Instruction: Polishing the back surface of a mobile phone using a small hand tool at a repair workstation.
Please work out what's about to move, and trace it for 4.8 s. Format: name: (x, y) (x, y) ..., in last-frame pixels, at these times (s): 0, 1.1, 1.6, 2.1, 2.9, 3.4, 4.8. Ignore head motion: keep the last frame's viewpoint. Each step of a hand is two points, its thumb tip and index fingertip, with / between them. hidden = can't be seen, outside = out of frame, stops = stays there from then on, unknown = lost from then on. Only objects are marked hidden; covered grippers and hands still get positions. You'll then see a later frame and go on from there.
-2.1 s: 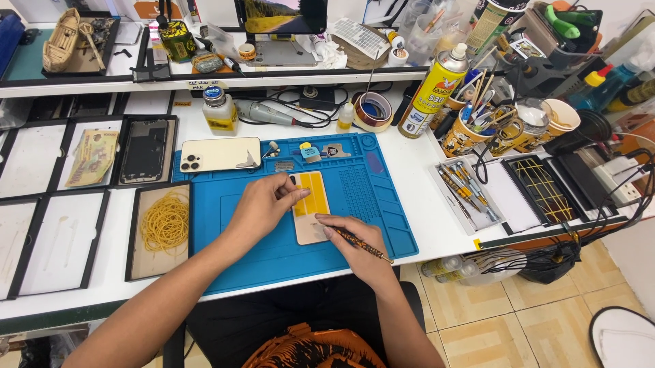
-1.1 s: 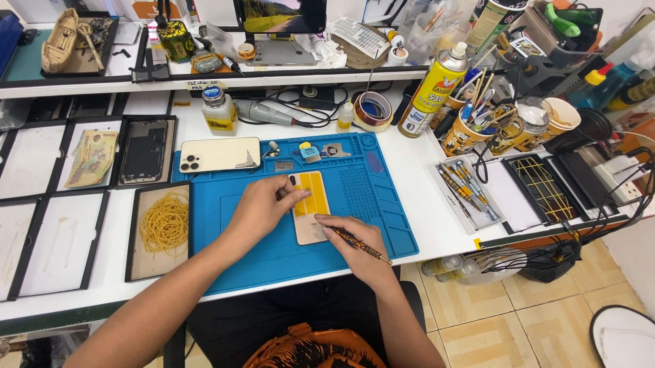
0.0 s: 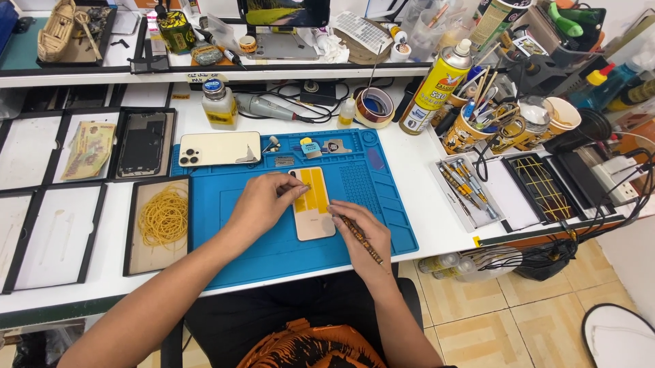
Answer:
black and orange patterned pen-shaped hand tool: (359, 236) (348, 248) (346, 246) (347, 241) (351, 226) (364, 219) (362, 223)
left hand: (302, 190)/(303, 189) (298, 198)/(298, 195) (300, 197)/(299, 196) (302, 196)/(300, 196) (301, 195)/(303, 192) (316, 212)/(323, 187) (321, 215)/(321, 189)
right hand: (336, 217)/(330, 204) (318, 227)/(319, 215) (315, 222)/(320, 223) (319, 219)/(323, 227) (323, 213)/(311, 207) (330, 204)/(321, 197) (329, 207)/(321, 197)

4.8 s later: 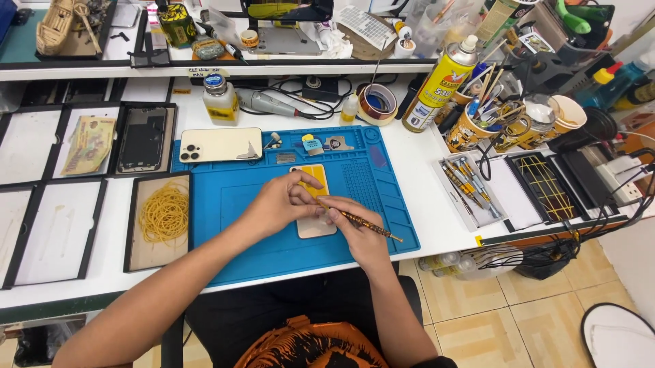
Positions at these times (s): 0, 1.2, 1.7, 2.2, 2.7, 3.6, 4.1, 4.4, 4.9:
left hand: (322, 214)/(322, 188) (315, 196)/(316, 191) (310, 199)/(314, 191) (308, 188)/(315, 187) (311, 196)/(311, 193) (299, 172)/(301, 196) (297, 168)/(298, 191) (305, 184)/(301, 186) (303, 185)/(306, 184)

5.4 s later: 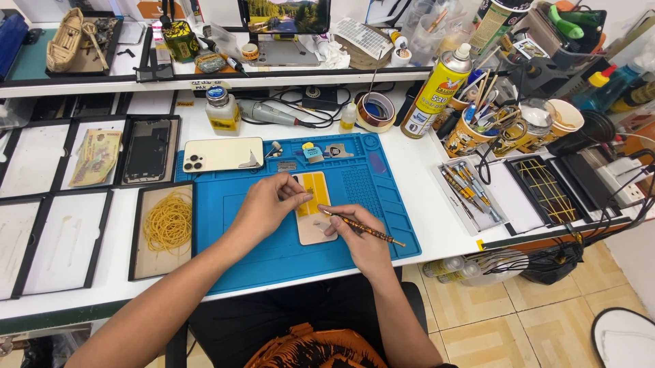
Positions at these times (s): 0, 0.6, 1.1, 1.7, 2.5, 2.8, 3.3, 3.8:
black and orange patterned pen-shaped hand tool: (367, 229) (366, 237) (364, 253) (351, 250) (363, 230) (372, 212) (368, 221) (364, 223)
left hand: (306, 197)/(302, 194) (306, 196)/(305, 192) (295, 195)/(303, 191) (295, 198)/(303, 193) (298, 198)/(305, 192) (304, 199)/(310, 189) (319, 211)/(324, 185) (315, 208)/(317, 196)
right hand: (331, 215)/(325, 208) (331, 219)/(327, 207) (334, 229)/(337, 222) (322, 225)/(327, 223) (334, 219)/(328, 214) (337, 199)/(333, 193) (334, 205)/(332, 199) (331, 209)/(327, 203)

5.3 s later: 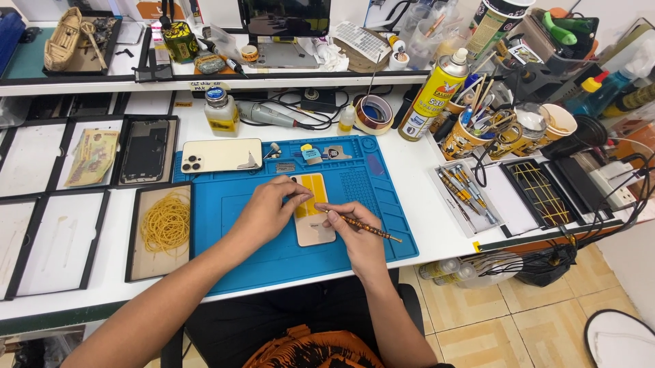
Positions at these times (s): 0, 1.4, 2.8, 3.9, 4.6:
left hand: (305, 197)/(309, 195) (310, 202)/(307, 202) (298, 173)/(299, 197) (305, 198)/(304, 198) (302, 181)/(300, 207)

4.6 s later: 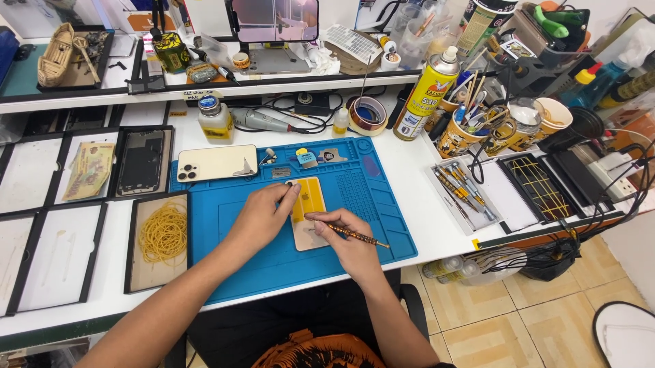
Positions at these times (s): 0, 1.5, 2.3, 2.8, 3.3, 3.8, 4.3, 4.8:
black and orange patterned pen-shaped hand tool: (351, 233) (355, 248) (349, 248) (341, 246) (338, 250) (345, 233) (352, 227) (352, 230)
left hand: (296, 185)/(294, 211) (296, 200)/(297, 200) (288, 209)/(287, 201) (288, 209)/(288, 202) (290, 210)/(289, 202) (291, 208)/(290, 201) (307, 215)/(311, 204) (307, 216)/(310, 204)
right hand: (313, 222)/(312, 219) (325, 228)/(320, 221) (322, 237)/(316, 228) (317, 233)/(312, 226) (310, 226)/(314, 225) (319, 219)/(309, 217) stops

